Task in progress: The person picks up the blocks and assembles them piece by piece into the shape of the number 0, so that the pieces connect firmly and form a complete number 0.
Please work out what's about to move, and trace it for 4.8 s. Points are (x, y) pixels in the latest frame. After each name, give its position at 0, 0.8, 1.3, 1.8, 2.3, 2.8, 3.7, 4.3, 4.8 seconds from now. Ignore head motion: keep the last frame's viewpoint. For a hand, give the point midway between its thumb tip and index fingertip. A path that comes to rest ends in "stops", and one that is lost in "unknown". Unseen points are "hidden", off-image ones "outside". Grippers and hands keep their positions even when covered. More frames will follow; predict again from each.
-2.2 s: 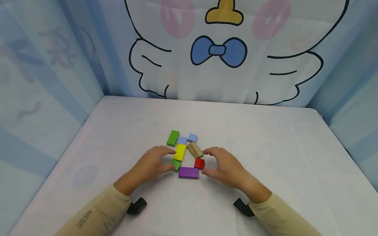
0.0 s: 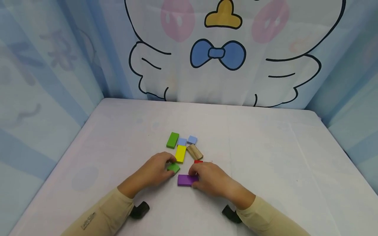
purple rectangular block: (187, 180) (184, 189) (183, 190) (181, 191) stops
green square block: (174, 168) (171, 176) (170, 177) stops
left hand: (177, 167) (174, 175) (173, 176) (172, 178) (172, 179) (172, 179) (173, 180) (174, 183) (175, 182)
right hand: (192, 180) (189, 188) (187, 191) (186, 191) (183, 191) (183, 191) (193, 176) (198, 169) (199, 166)

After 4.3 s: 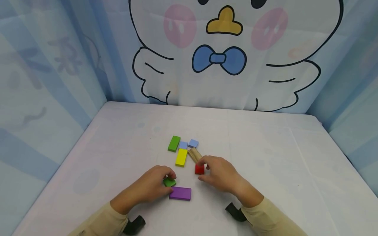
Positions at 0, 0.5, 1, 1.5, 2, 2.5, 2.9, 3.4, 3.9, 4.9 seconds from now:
red square block: (200, 169) (200, 169) (200, 169) (200, 169) (200, 171) (197, 176) (195, 181) (194, 185) stops
right hand: (199, 172) (200, 169) (201, 168) (202, 168) (201, 170) (199, 175) (197, 180) (195, 184) stops

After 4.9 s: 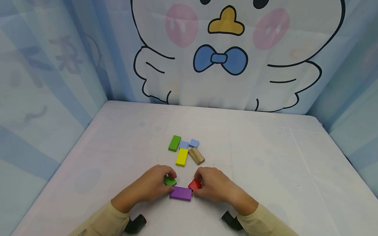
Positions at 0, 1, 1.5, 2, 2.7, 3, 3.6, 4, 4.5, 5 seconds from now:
natural wood rectangular block: (197, 155) (197, 155) (196, 156) (196, 156) (195, 157) (195, 157) (195, 159) (196, 159) (198, 160) (201, 164)
right hand: (195, 185) (200, 164) (199, 154) (196, 153) (196, 156) (196, 155) (196, 157) (197, 157) (199, 159) (202, 161)

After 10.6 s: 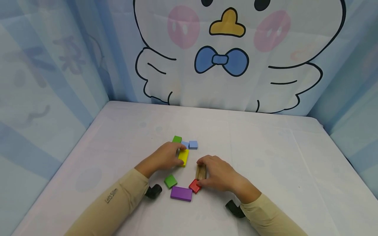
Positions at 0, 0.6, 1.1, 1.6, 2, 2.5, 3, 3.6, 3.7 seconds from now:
left hand: (186, 155) (186, 157) (186, 157) (186, 157) (186, 157) (185, 158) (184, 158) (180, 160) (180, 160)

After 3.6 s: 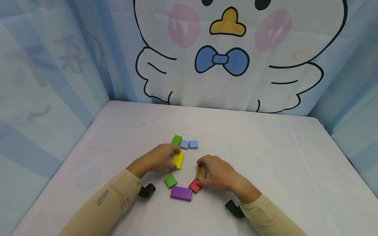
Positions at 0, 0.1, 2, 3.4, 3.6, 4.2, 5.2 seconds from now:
yellow rectangular block: (178, 161) (177, 161) (172, 164) stops
left hand: (180, 160) (180, 160) (174, 163) stops

